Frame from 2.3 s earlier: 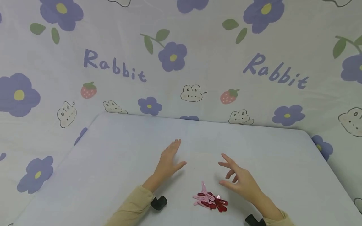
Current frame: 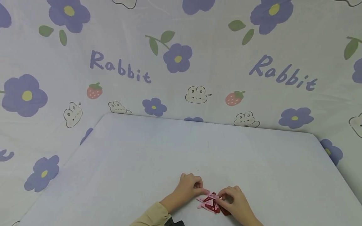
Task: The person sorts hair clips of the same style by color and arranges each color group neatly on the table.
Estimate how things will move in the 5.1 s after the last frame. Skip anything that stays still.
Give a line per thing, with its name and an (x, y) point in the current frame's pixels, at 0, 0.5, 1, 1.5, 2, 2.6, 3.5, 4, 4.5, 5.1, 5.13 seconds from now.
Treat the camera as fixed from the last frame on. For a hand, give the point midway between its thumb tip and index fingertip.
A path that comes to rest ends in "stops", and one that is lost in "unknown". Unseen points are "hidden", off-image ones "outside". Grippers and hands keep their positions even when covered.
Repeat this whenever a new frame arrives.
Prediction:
pink snap hair clip: (207, 193) (204, 186) (203, 184) (201, 183) (189, 167) (178, 148) (175, 138) stops
left hand: (206, 184) (207, 178) (206, 179) (204, 174) (193, 162) (183, 144) (179, 136) stops

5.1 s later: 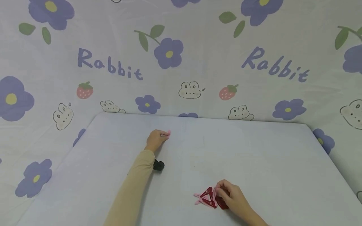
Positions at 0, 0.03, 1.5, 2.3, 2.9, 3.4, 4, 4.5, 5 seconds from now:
pink snap hair clip: (214, 193) (214, 193) (206, 177) (194, 157) (186, 144) (180, 138) (180, 135) stops
right hand: (216, 182) (216, 182) (205, 169) (195, 151) (189, 139) (184, 133) stops

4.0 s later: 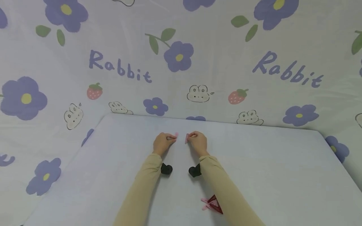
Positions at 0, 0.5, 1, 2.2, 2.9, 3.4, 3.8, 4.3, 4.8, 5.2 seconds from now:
right hand: (191, 135) (190, 134) (190, 134) (191, 132) (194, 128) (202, 131) (212, 144) (217, 168) (215, 187) (216, 185)

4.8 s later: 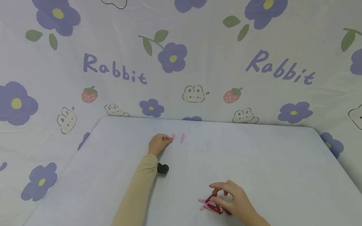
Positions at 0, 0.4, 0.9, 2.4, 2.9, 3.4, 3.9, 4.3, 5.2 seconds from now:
pink snap hair clip: hidden hidden (221, 199) (221, 201) (220, 198) (217, 199) (219, 195) (217, 195) (216, 185)
right hand: (211, 186) (213, 185) (217, 183) (217, 188) (219, 186) (217, 186) (218, 183) (214, 185) (212, 174)

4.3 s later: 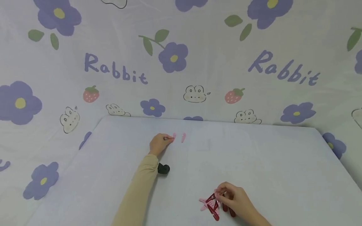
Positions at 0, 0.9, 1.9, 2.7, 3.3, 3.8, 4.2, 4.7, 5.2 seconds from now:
pink snap hair clip: (218, 196) (217, 186) (207, 153) (198, 137) (197, 139) (194, 139) stops
right hand: (216, 186) (213, 175) (206, 148) (199, 133) (198, 133) (195, 135) stops

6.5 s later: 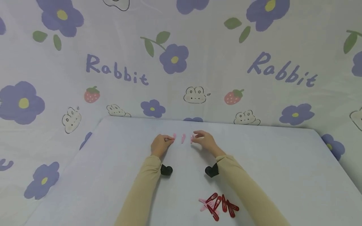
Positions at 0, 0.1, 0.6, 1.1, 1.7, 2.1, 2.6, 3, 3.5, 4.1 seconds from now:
right hand: (193, 133) (193, 135) (193, 141) (200, 156) (209, 178) (210, 188) (209, 193) (208, 193) (210, 195) (210, 190)

